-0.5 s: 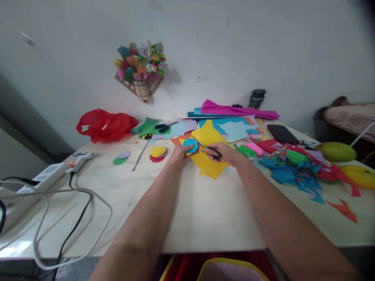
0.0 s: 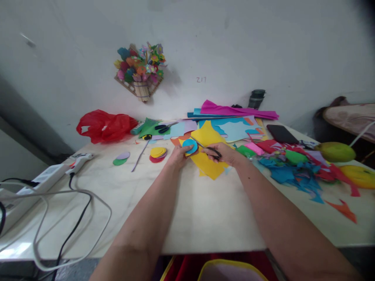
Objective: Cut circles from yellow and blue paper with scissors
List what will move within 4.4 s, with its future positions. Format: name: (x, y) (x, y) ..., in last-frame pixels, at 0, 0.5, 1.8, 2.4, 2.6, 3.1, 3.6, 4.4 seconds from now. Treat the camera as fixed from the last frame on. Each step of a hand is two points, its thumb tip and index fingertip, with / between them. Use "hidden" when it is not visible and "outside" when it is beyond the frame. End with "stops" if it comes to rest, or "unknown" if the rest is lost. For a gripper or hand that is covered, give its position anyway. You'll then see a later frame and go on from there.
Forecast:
black-handled scissors: (207, 150) (208, 151) (208, 151) (206, 147) (210, 145) (210, 151) (210, 154) (210, 158)
blue paper circle with yellow backing: (190, 146) (189, 147) (190, 147) (186, 146) (181, 143) (192, 144) (198, 139) (196, 151)
yellow paper sheet: (209, 151) (209, 151) (208, 152) (206, 154) (213, 170) stops
left hand: (195, 146)/(192, 143) (194, 146)/(192, 143) (194, 147)/(192, 143) (191, 144)/(187, 143) (185, 141)/(181, 142) (197, 143)/(195, 142) (203, 135)/(205, 135) (203, 152)/(200, 152)
right hand: (202, 151)/(206, 156) (201, 153)/(207, 156) (201, 152)/(207, 156) (200, 149)/(204, 153) (203, 144)/(206, 147) (208, 155)/(211, 152) unknown

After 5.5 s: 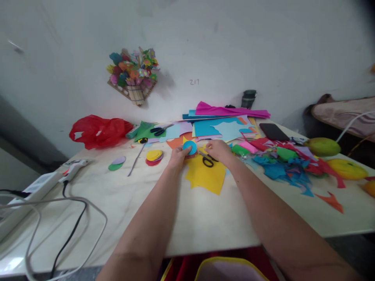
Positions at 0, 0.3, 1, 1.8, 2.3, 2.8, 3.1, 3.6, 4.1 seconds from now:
black-handled scissors: (206, 158) (205, 157) (204, 147) (202, 150) stops
left hand: (194, 146)/(194, 148) (193, 145)/(192, 148) (190, 145)/(189, 145) stops
right hand: (205, 149)/(205, 149) (210, 160)/(207, 157) (198, 149)/(201, 151) (195, 153)/(203, 156) stops

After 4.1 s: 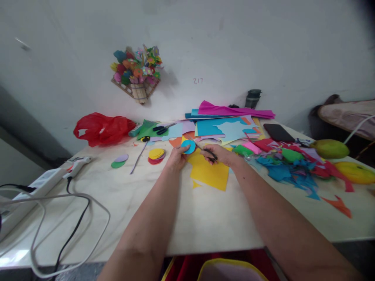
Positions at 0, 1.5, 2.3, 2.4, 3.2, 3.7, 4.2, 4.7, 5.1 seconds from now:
black-handled scissors: (204, 151) (208, 151) (204, 150) (203, 149) (209, 141) (206, 141) (206, 145) (205, 149) (205, 150)
blue paper circle with yellow backing: (188, 147) (188, 148) (187, 145) (186, 145) (194, 150) (197, 152) (197, 148) (191, 145) (190, 146)
left hand: (191, 146)/(189, 144) (190, 147)/(190, 144) (189, 143)/(188, 142) (189, 143)/(187, 142) (197, 148)/(196, 148) (201, 152)/(201, 152) (201, 147)/(199, 146) (195, 144)/(193, 143) (194, 145)/(191, 144)
right hand: (198, 153)/(206, 156) (202, 156)/(208, 155) (196, 153)/(202, 157) (195, 152)/(201, 156) (200, 146)/(204, 140) (201, 148)/(203, 141) unknown

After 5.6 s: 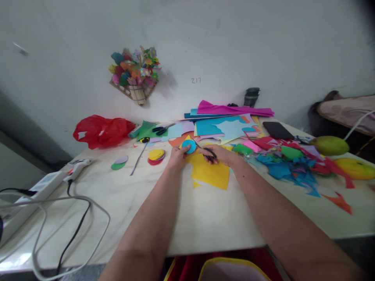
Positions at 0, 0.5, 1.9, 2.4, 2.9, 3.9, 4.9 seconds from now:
black-handled scissors: (204, 151) (204, 151) (207, 141) (206, 140) (207, 143) (206, 149) (203, 151)
blue paper circle with yellow backing: (189, 147) (188, 147) (197, 152) (198, 151) (190, 146) stops
left hand: (192, 145)/(189, 145) (192, 146)/(189, 145) (201, 152)/(200, 152) (202, 149)/(200, 150) (195, 144)/(193, 144) stops
right hand: (198, 152)/(204, 156) (199, 153)/(204, 155) (201, 149)/(203, 142) (201, 144)/(202, 139) (199, 147)/(204, 144) (200, 150)/(203, 154) (195, 152)/(201, 156)

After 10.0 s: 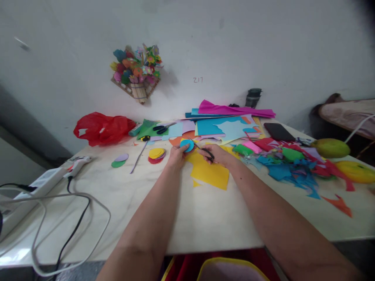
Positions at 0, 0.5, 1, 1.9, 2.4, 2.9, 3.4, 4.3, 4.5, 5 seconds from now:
black-handled scissors: (203, 150) (203, 150) (203, 150) (203, 150) (203, 150) (209, 141) (207, 140) (203, 148) (202, 149) (201, 151)
blue paper circle with yellow backing: (187, 146) (186, 146) (186, 146) (186, 146) (186, 145) (194, 149) (195, 150) (186, 144) stops
left hand: (191, 144)/(189, 144) (190, 144)/(188, 144) (190, 143)/(188, 143) (190, 144)/(188, 143) (190, 144)/(188, 143) (198, 149)/(196, 149) (200, 150)/(198, 151) (190, 142)/(187, 142) stops
right hand: (196, 153)/(202, 155) (194, 153)/(203, 154) (194, 153)/(202, 154) (194, 154)/(203, 154) (195, 153)/(203, 154) (199, 147)/(205, 141) (201, 146)/(203, 140) (195, 149)/(201, 153) (194, 150)/(199, 154) (193, 151)/(198, 155)

